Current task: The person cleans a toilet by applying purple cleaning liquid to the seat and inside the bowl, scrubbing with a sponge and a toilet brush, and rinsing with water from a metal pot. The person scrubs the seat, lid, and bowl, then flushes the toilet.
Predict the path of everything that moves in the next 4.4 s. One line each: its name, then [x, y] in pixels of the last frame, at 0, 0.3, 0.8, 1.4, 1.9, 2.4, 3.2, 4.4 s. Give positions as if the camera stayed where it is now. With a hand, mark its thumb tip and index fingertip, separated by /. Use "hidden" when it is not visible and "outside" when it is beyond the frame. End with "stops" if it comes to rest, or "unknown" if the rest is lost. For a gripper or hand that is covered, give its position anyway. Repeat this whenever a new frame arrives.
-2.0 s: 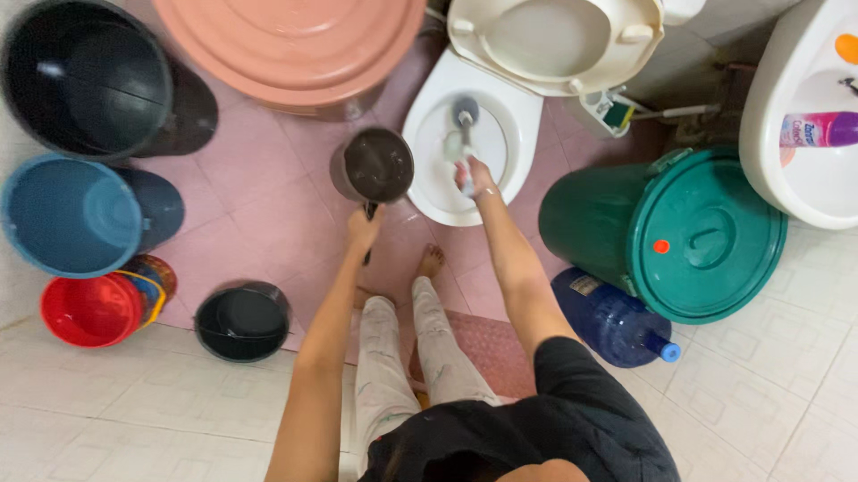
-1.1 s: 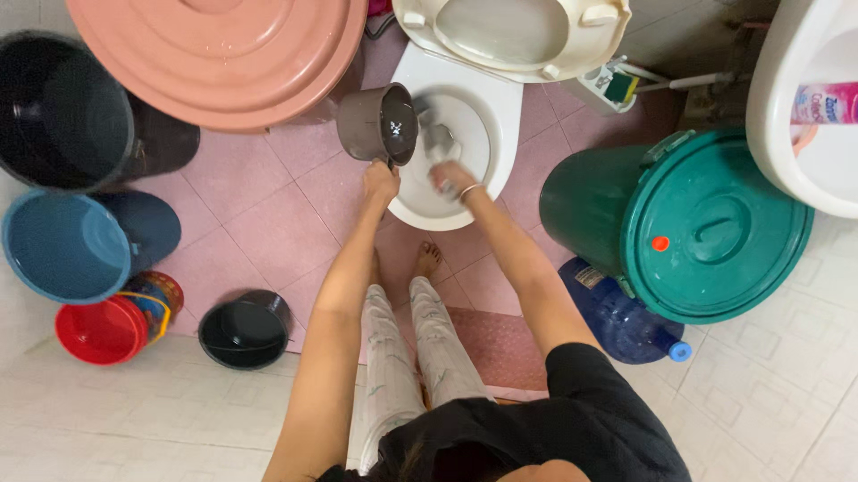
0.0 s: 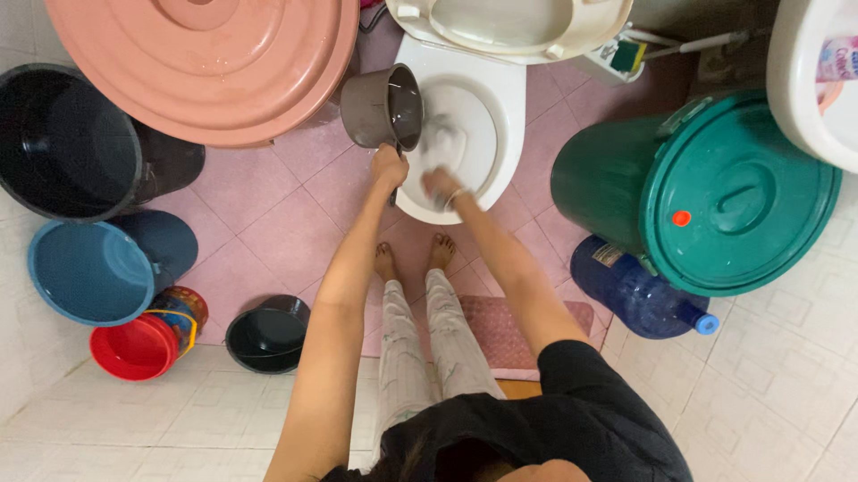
dark gray water pot with handle: [382, 108] [378, 109] [377, 111] [378, 104] [382, 128] [428, 150] [393, 150] [392, 120]
toilet brush with gray head and white handle: [436, 154] [440, 142] [434, 145] [444, 135] [513, 162] [515, 122] [446, 191] [459, 129]
left hand: [402, 154]/[388, 154] [397, 156]/[384, 152] [388, 160]/[377, 152] [396, 154]/[384, 151] [397, 176]/[386, 172] [446, 202]/[433, 191] [408, 202]/[398, 191] [415, 156]/[414, 168]
right hand: [432, 170]/[430, 177] [442, 183]/[447, 188] [435, 185]/[439, 184] [435, 169]/[436, 175] [514, 174]/[519, 172] [525, 150]/[532, 146] [455, 198]/[458, 198] [480, 168]/[487, 152]

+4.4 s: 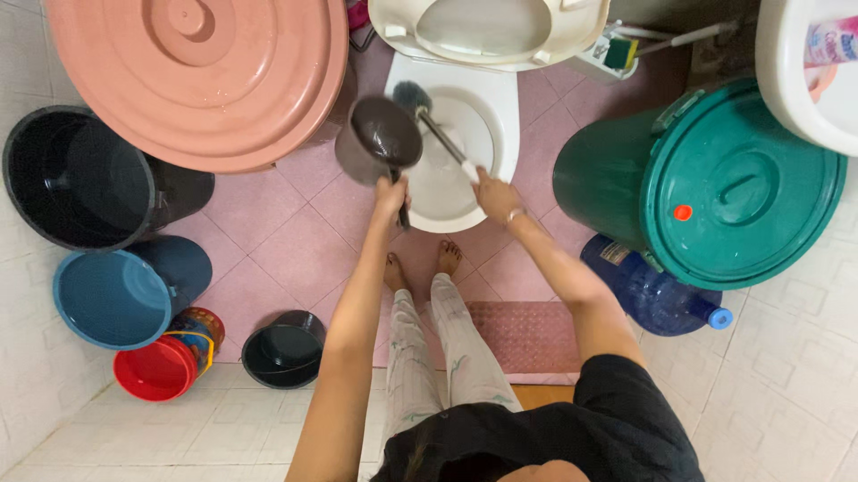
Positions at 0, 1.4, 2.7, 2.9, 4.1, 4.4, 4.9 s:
dark gray water pot with handle: [379, 141] [357, 180] [360, 211] [350, 219] [344, 241] [323, 256] [275, 316]
toilet brush with gray head and white handle: [448, 145] [464, 118] [447, 152] [450, 137] [428, 159] [477, 210] [468, 204]
left hand: [406, 174]/[405, 187] [391, 200]/[394, 203] [389, 238]/[388, 251] [383, 245]/[382, 259] [376, 270]/[375, 276] [366, 280]/[361, 286] [319, 321]/[321, 330]
right hand: [471, 182]/[478, 165] [488, 155]/[497, 148] [477, 177]/[488, 170] [478, 173]/[491, 168] [440, 179]/[446, 196] [508, 209]/[517, 213] [487, 214]/[484, 208]

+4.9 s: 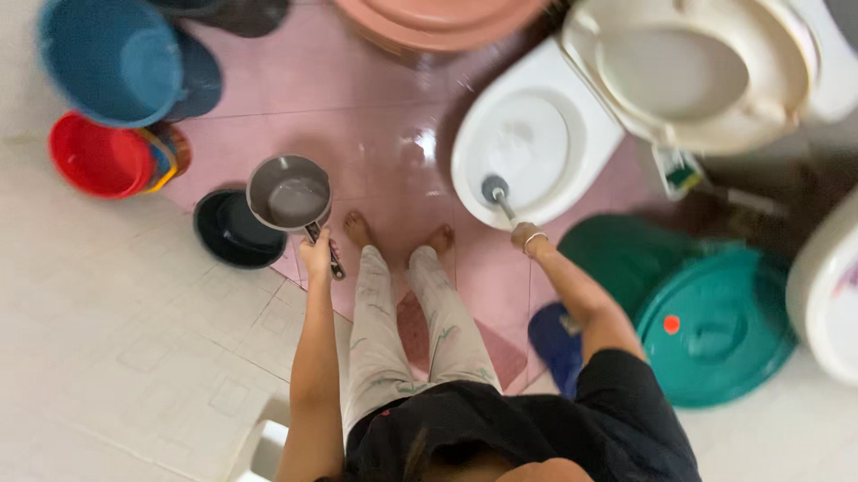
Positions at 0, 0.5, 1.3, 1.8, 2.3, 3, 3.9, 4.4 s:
dark gray water pot with handle: [290, 194] [123, 195] [115, 147] [111, 153] [42, 135] [406, 105] [507, 100] [530, 101]
toilet brush with gray head and white handle: [508, 213] [495, 157] [482, 88] [477, 101] [467, 131] [477, 207] [488, 223] [487, 228]
left hand: [326, 225]/[323, 234] [168, 204]/[180, 221] [156, 153]/[145, 163] [148, 159]/[150, 167] [98, 169]/[98, 175] [403, 136]/[388, 148] [507, 120]/[497, 129] [515, 126]/[500, 134]
right hand: [520, 231]/[518, 224] [490, 146]/[490, 151] [480, 79]/[477, 81] [477, 87]/[474, 86] [466, 135]/[455, 141] [473, 217]/[461, 222] [482, 244]/[468, 250] [482, 248]/[466, 252]

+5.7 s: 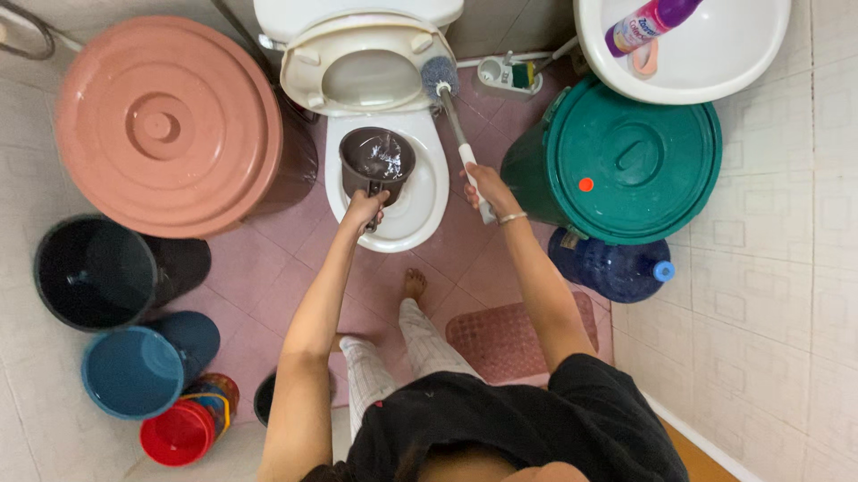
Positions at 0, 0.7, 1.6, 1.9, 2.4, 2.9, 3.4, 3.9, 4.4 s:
dark gray water pot with handle: [375, 162] [365, 212] [317, 230] [289, 224] [288, 201] [275, 203] [288, 203] [304, 215] [371, 221]
toilet brush with gray head and white handle: [461, 138] [459, 132] [364, 145] [419, 137] [374, 146] [339, 131] [379, 140] [454, 208] [475, 298]
left hand: [387, 191]/[382, 203] [381, 256]/[375, 254] [335, 274]/[331, 272] [304, 269]/[299, 268] [303, 251]/[297, 247] [295, 253]/[287, 250] [304, 251]/[299, 251] [312, 254]/[305, 259] [379, 251]/[377, 250]
right hand: [469, 163]/[463, 175] [465, 151]/[461, 161] [372, 191]/[377, 188] [443, 176]/[454, 173] [361, 183]/[366, 180] [346, 144]/[337, 156] [401, 150]/[381, 155] [456, 224]/[444, 229] [472, 304]/[462, 307]

